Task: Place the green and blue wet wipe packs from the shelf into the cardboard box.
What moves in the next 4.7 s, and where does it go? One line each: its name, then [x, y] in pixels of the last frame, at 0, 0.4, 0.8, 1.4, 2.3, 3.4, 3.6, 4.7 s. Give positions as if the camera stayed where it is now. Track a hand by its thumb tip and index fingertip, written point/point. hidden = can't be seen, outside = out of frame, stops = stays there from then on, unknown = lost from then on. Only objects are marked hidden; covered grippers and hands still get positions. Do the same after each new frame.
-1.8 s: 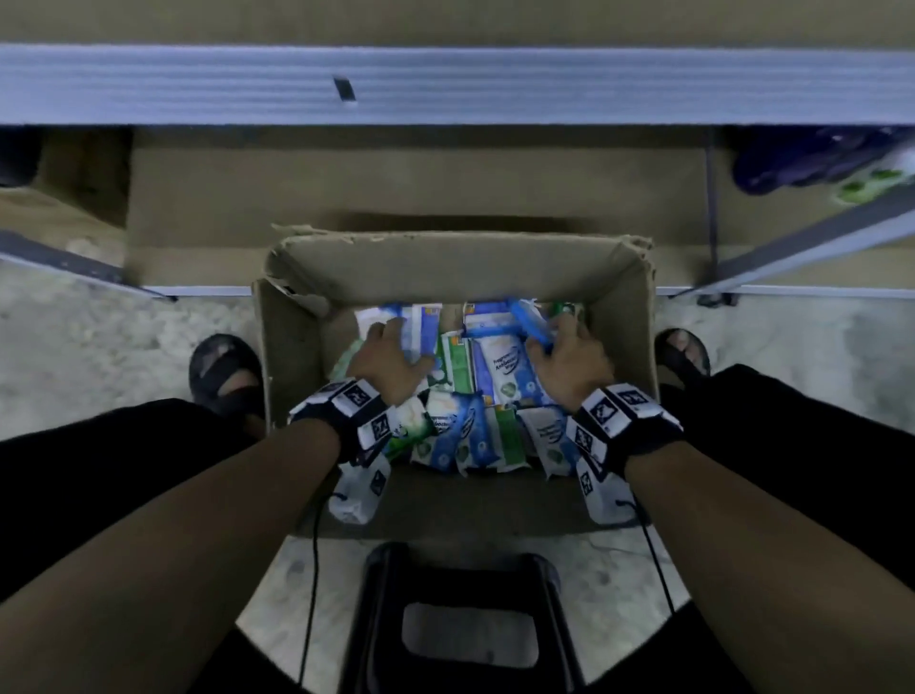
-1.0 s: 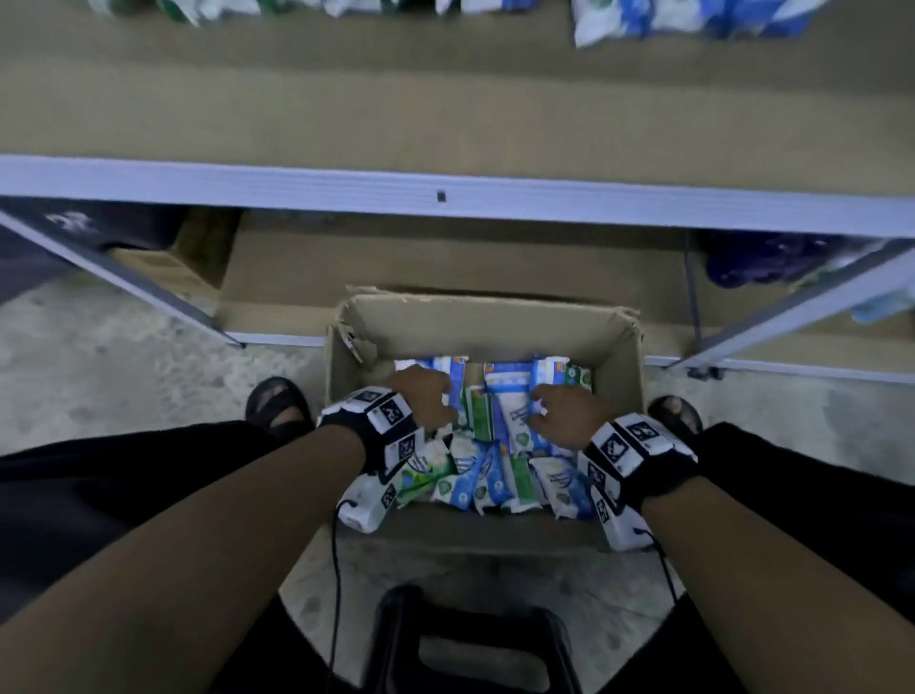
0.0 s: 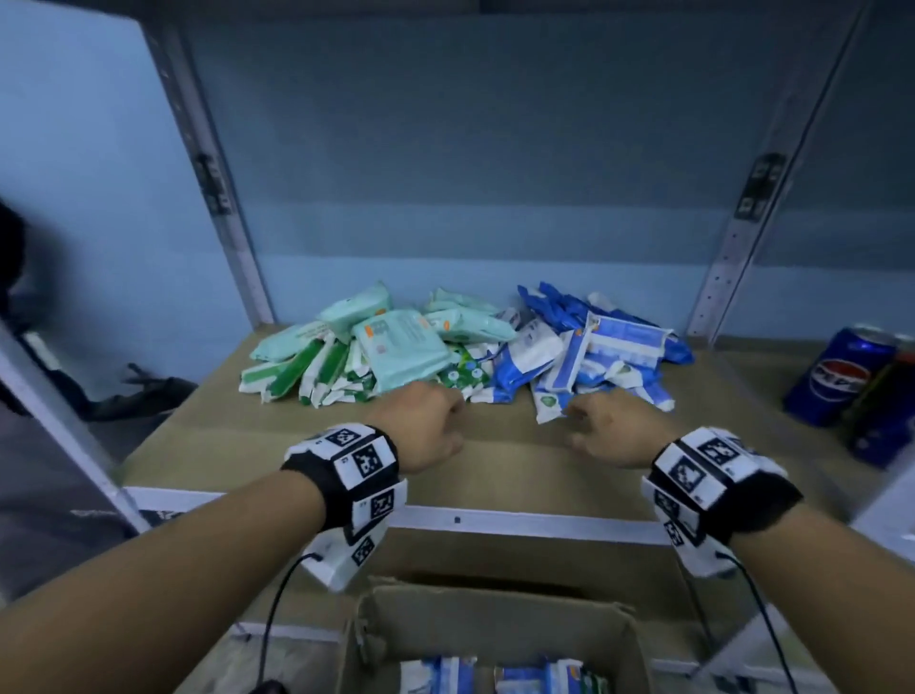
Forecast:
mint green wipe pack: [402, 348] [403, 328] [393, 328] [390, 411] [383, 472] [417, 688] outside outside
large blue and white wipe pack: [528, 355] [527, 351] [519, 352] [524, 390] [517, 464] [538, 646] outside outside
left hand: [460, 435]/[459, 409] [457, 373]/[425, 317] [419, 356]/[426, 327] [388, 403]/[405, 380] [431, 496]/[358, 449] outside/[392, 625] outside/[406, 667] outside
right hand: [570, 438]/[567, 419] [544, 376]/[549, 334] [530, 367]/[532, 344] [571, 379]/[572, 380] [487, 496]/[539, 464] outside/[578, 634] outside/[577, 678] outside

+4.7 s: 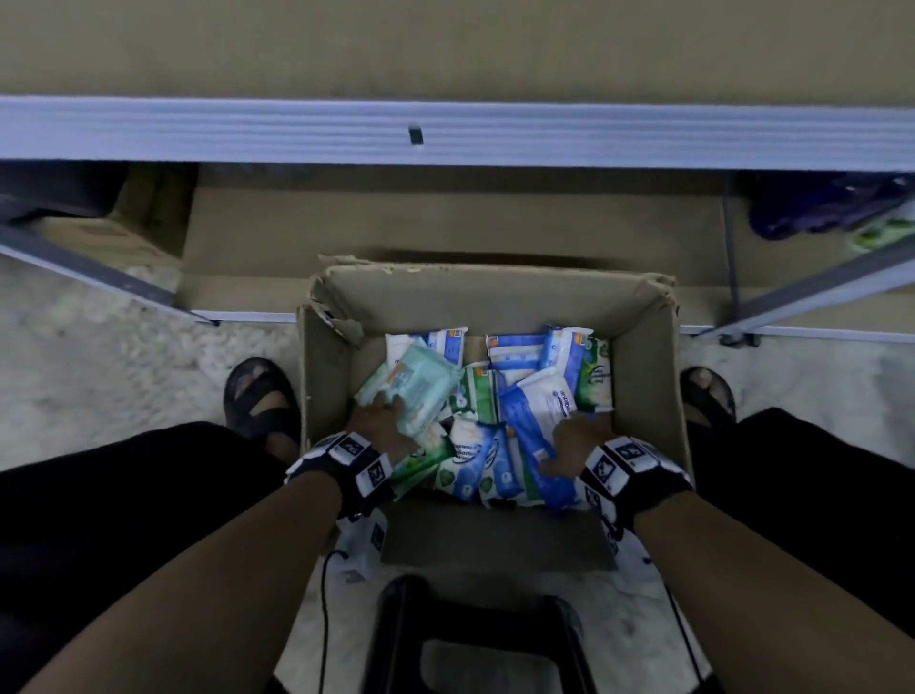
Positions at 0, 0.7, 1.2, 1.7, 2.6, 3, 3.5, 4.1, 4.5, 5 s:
mint green wipe pack: [413, 385] outside stops
small green wipe packs: outside outside outside outside outside outside outside outside outside [360, 56]
small blue wipe pack: outside outside outside outside outside outside outside outside outside [577, 34]
left hand: [419, 438]/[391, 387] [442, 438]/[414, 436] [454, 214]/[451, 162] outside outside [275, 34]/outside outside [414, 13]/outside [435, 32]/outside [309, 132]/outside
right hand: [537, 465]/[570, 456] [556, 425]/[586, 404] [793, 126]/[779, 77] outside outside outside outside outside outside [613, 93]/outside

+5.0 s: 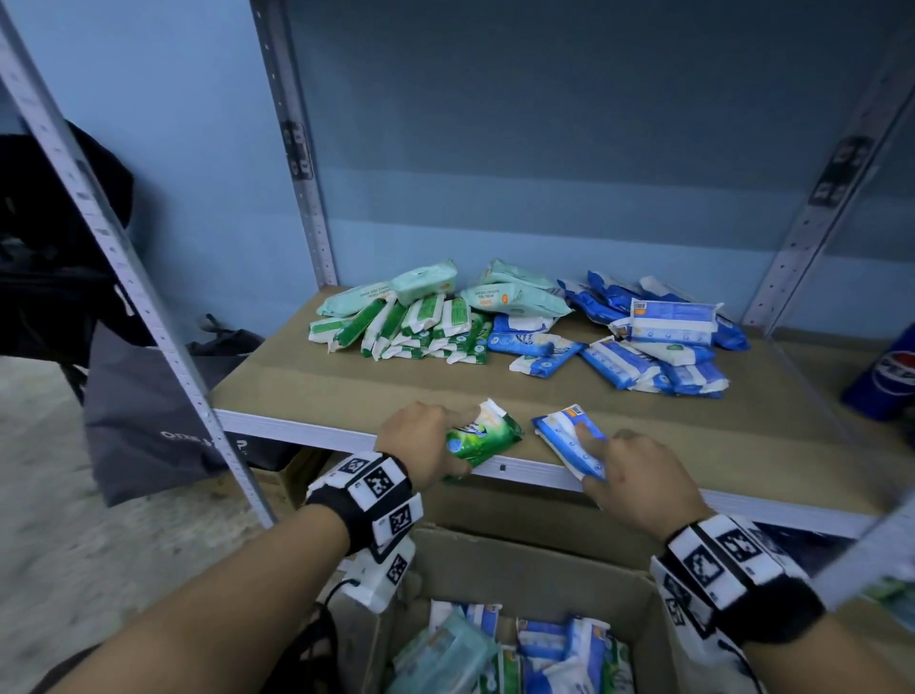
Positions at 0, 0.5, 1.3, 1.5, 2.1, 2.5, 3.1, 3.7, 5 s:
mint green wipe pack: [445, 657] [445, 657] [469, 643] [470, 640] [460, 647] [446, 656] stops
small green wipe packs: [483, 435] [465, 555] [444, 628] [442, 613] [422, 626] stops
small blue wipe pack: [572, 439] [549, 558] [527, 684] [527, 659] [513, 641] stops
left hand: [469, 465]/[475, 404] [452, 599]/[464, 525] [457, 654]/[425, 643] [458, 614]/[430, 607] [454, 682]/[441, 642] [463, 681]/[441, 683] [396, 569]/[373, 577] [355, 379]/[353, 361] [330, 335]/[342, 335]
right hand: [582, 470]/[577, 417] [553, 609]/[554, 543] outside/[538, 665] [514, 687]/[539, 641] outside outside/[528, 679] [484, 561]/[487, 527] [456, 393]/[449, 362] [480, 345]/[454, 322]

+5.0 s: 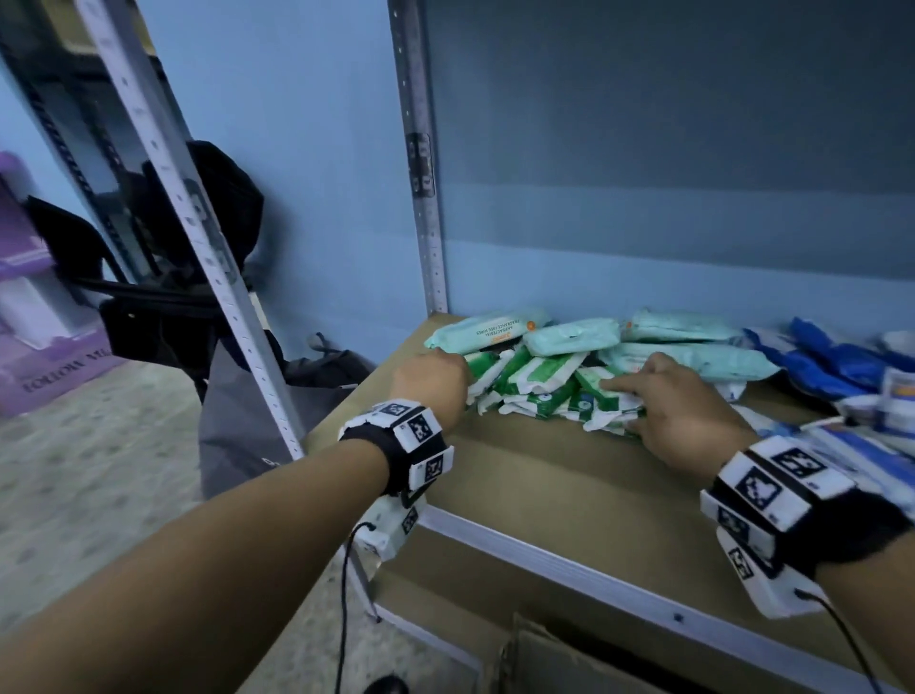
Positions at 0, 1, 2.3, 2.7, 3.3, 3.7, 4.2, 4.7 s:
small green wipe pack: [479, 375] [483, 479] [499, 465] [501, 472] [577, 680] outside outside outside
small green wipe pack: [606, 391] [623, 486] [624, 461] [628, 476] [677, 629] outside outside outside
left hand: [443, 386]/[457, 385] [477, 482]/[466, 455] [497, 510]/[464, 471] [495, 514]/[462, 455] outside/[535, 602] outside outside outside
right hand: [640, 418]/[601, 381] [623, 527]/[647, 517] [628, 517]/[642, 462] [642, 540]/[645, 469] outside/[711, 670] outside outside outside

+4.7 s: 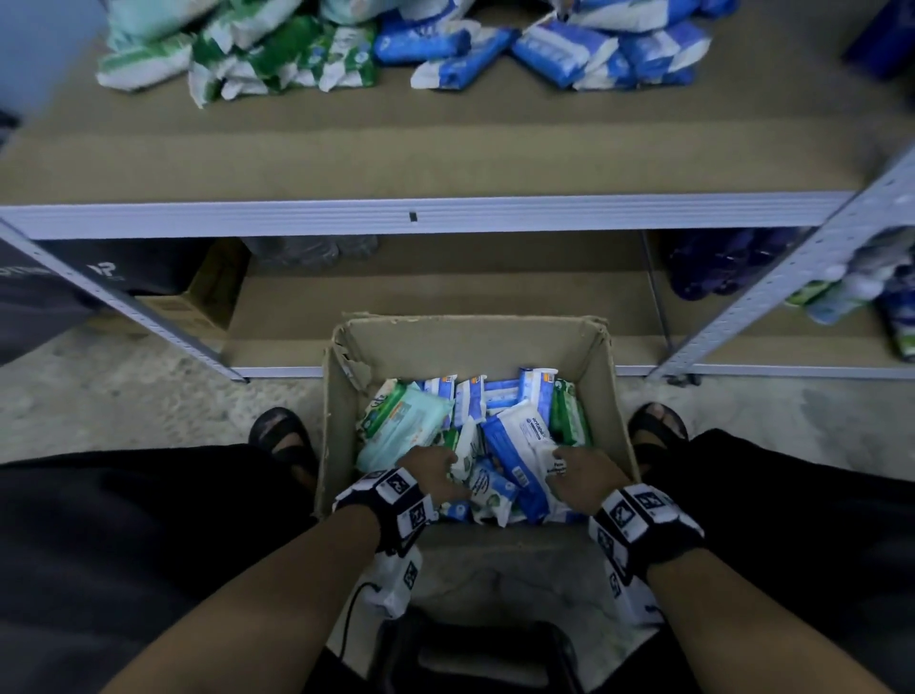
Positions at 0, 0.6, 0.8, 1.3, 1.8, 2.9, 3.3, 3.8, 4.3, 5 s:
mint green wipe pack: outside outside outside outside outside [346, 88] [336, 135] [332, 141] [337, 205] [426, 427]
mint green wipe pack: outside outside outside outside outside [518, 154] [503, 155] [516, 178] [506, 277] [529, 433]
left hand: [472, 490]/[454, 462] [423, 314]/[422, 300] [395, 168]/[403, 152] outside outside [299, 99]/[307, 60] [311, 173]/[289, 136] [346, 193]/[263, 154] [345, 286]/[287, 218] [416, 465]/[402, 416]
right hand: [549, 473]/[558, 458] [537, 276]/[536, 252] [569, 153]/[557, 141] outside outside [568, 230]/[544, 176] [485, 177]/[546, 155] [505, 256]/[578, 126] [510, 358]/[550, 241] [529, 457]/[553, 396]

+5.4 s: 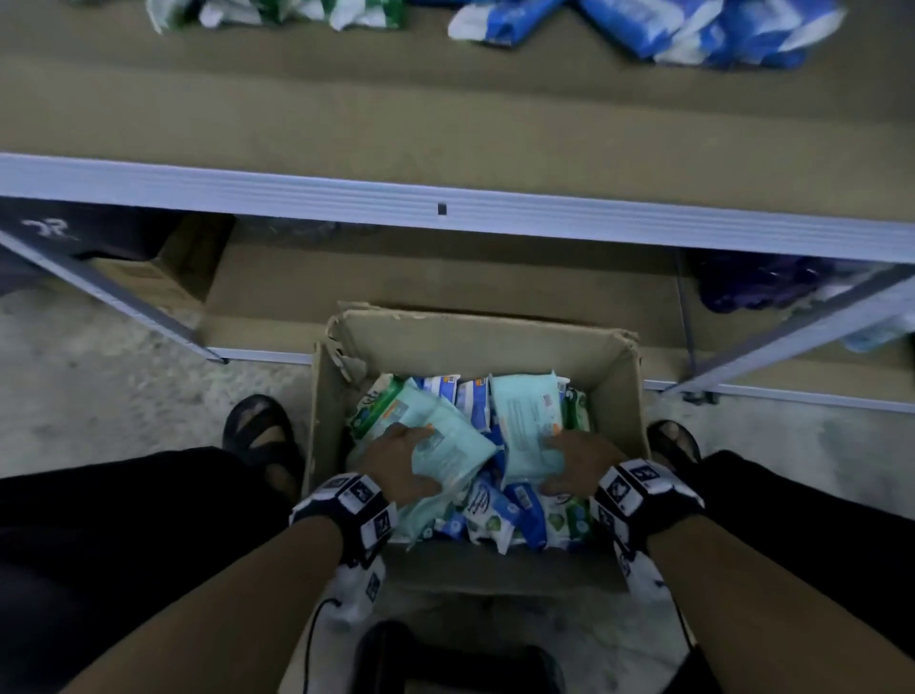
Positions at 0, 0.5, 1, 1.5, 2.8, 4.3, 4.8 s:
small blue wipe packs: [500, 17] [500, 17] [500, 17] [500, 17] outside [392, 93] [385, 94]
small blue and white wipe pack: outside outside outside outside outside [595, 97] [602, 110]
left hand: [445, 488]/[430, 429] [445, 482]/[439, 423] [449, 462]/[440, 427] [450, 381]/[450, 339] outside [391, 78]/[369, 53] [347, 72]/[337, 58]
right hand: [536, 485]/[545, 431] [529, 468]/[544, 422] [529, 473]/[539, 437] [612, 335]/[594, 315] [755, 12]/outside [597, 132]/[630, 74] [594, 154]/[626, 105]

